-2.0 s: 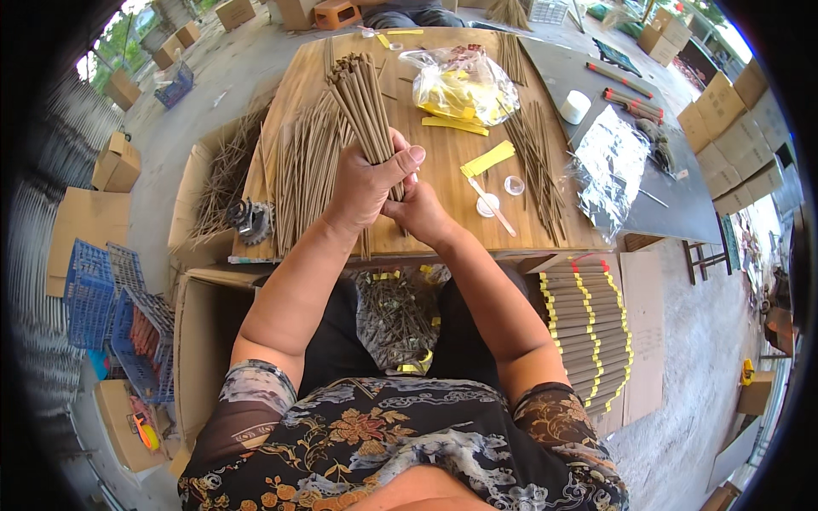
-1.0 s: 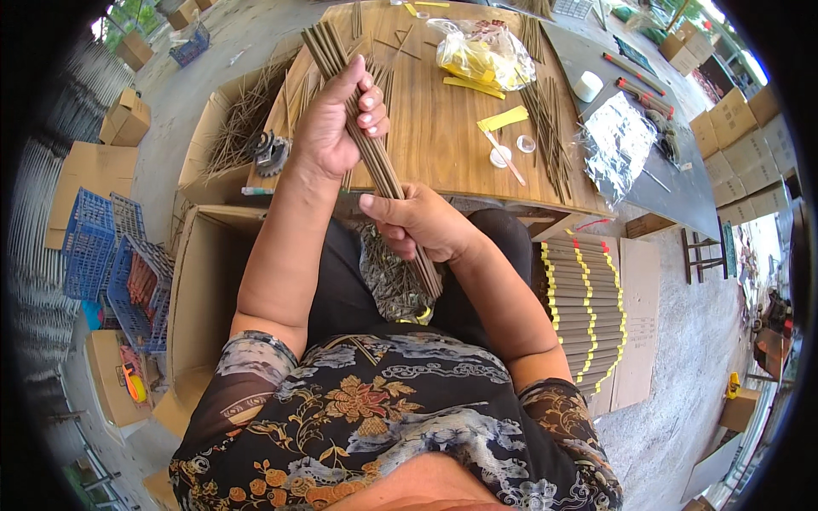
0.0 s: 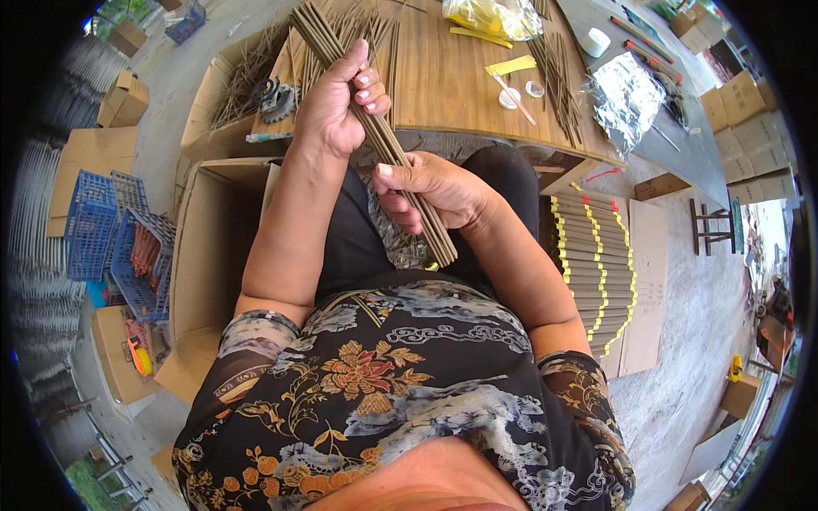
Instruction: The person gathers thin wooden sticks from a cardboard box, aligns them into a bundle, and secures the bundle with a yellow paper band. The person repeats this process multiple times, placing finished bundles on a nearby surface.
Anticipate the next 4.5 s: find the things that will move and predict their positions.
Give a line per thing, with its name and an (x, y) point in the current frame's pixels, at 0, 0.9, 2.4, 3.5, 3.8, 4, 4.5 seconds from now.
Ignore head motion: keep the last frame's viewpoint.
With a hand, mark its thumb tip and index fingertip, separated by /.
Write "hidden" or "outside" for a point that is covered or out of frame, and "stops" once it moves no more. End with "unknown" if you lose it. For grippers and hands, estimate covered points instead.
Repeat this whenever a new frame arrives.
bundle of thin brown sticks: (377, 130) (318, 99) (355, 126) (348, 130) (342, 119) (350, 131) (338, 113)
left hand: (354, 40)/(358, 67) (298, 29)/(301, 51) (344, 44)/(344, 64) (326, 41)/(336, 55) (343, 55)/(348, 71) (337, 51)/(347, 63) (336, 50)/(345, 65)
right hand: (382, 168)/(391, 191) (390, 168)/(405, 151) (354, 175)/(375, 193) (351, 190)/(369, 197) (360, 176)/(382, 184) (353, 189)/(376, 199) (357, 183)/(379, 189)

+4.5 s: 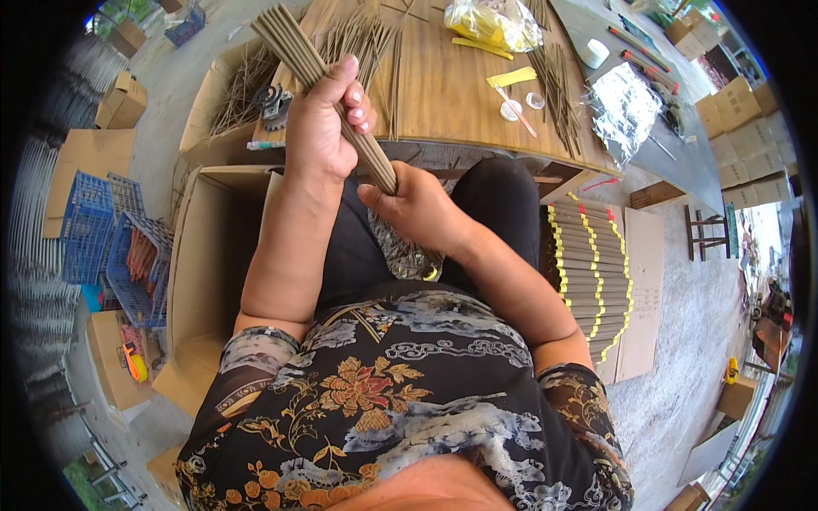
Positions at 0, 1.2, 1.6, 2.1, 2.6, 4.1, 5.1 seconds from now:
bundle of thin brown sticks: (345, 124) (355, 141) (353, 134) (357, 151) (354, 162) (384, 162) (370, 151)
left hand: (345, 60)/(354, 75) (352, 69)/(359, 82) (359, 69)/(359, 87) (352, 74)/(358, 91) (348, 79)/(347, 97) (378, 41)/(392, 66) (372, 55)/(363, 73)
right hand: (362, 195)/(384, 201) (366, 201)/(386, 209) (362, 200)/(382, 209) (362, 204)/(385, 217) (351, 216)/(371, 227) (379, 225)/(383, 225) (376, 217)/(390, 217)

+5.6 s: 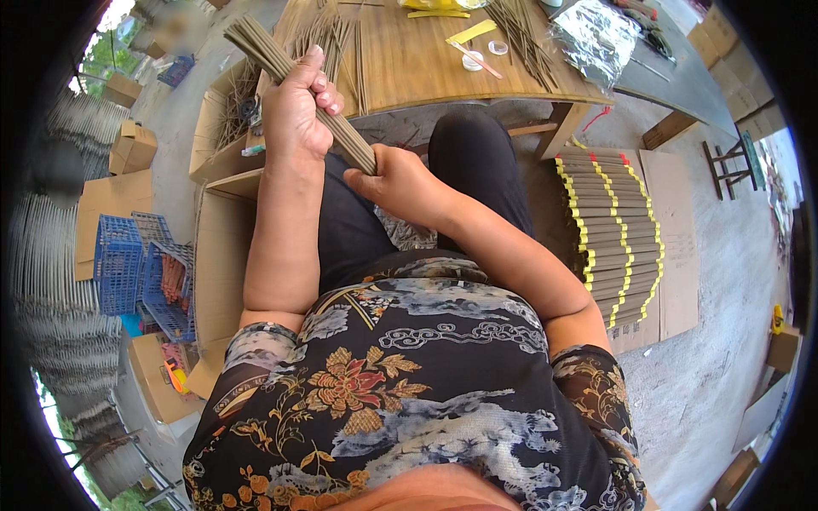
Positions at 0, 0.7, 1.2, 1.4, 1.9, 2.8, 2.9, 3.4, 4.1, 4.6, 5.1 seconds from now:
bundle of thin brown sticks: (326, 114) (382, 104) (352, 127) (359, 123) (345, 118) (339, 124) (340, 131) (330, 136) (323, 127) (326, 132) (324, 121)
left hand: (317, 48)/(320, 61) (361, 23)/(376, 31) (324, 46)/(344, 48) (340, 47)/(358, 53) (342, 66)/(354, 75) (332, 66)/(344, 71) (326, 68)/(341, 71) (306, 73)/(325, 74) (301, 70)/(319, 62) (301, 74)/(319, 68) (275, 49)/(299, 42)
right hand: (349, 178)/(375, 179) (380, 155)/(388, 158) (354, 176)/(368, 182) (359, 181)/(374, 190) (360, 172)/(375, 177) (355, 176)/(374, 179) (352, 182)/(371, 186) (351, 188)/(375, 190) (360, 172)/(382, 170) (343, 189)/(365, 190) (345, 175)/(369, 179)

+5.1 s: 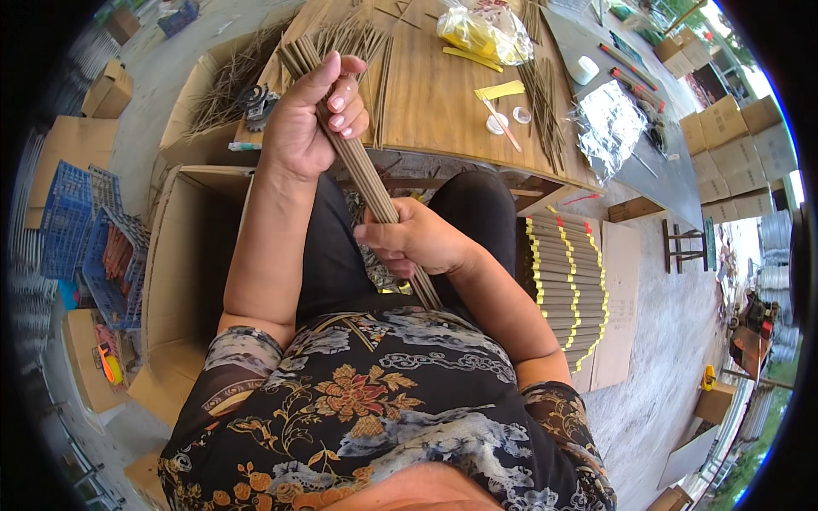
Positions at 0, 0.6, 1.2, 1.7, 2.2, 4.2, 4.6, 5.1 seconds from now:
bundle of thin brown sticks: (359, 169) (368, 165) (367, 164) (369, 174) (364, 169) (380, 37) (344, 37) (447, 161)
left hand: (330, 59)/(360, 63) (356, 97)/(382, 57) (363, 98)/(373, 69) (319, 49)/(331, 78) (318, 38)/(322, 70) outside/(412, 7) (409, 20)/(405, 26) (438, 211)/(426, 194)
right hand: (362, 231)/(385, 240) (376, 242)/(400, 242) (369, 237)/(389, 243) (373, 239)/(390, 242) (364, 225)/(385, 237) (374, 121)/(384, 127) (387, 189)/(391, 163) (477, 64)/(473, 122)

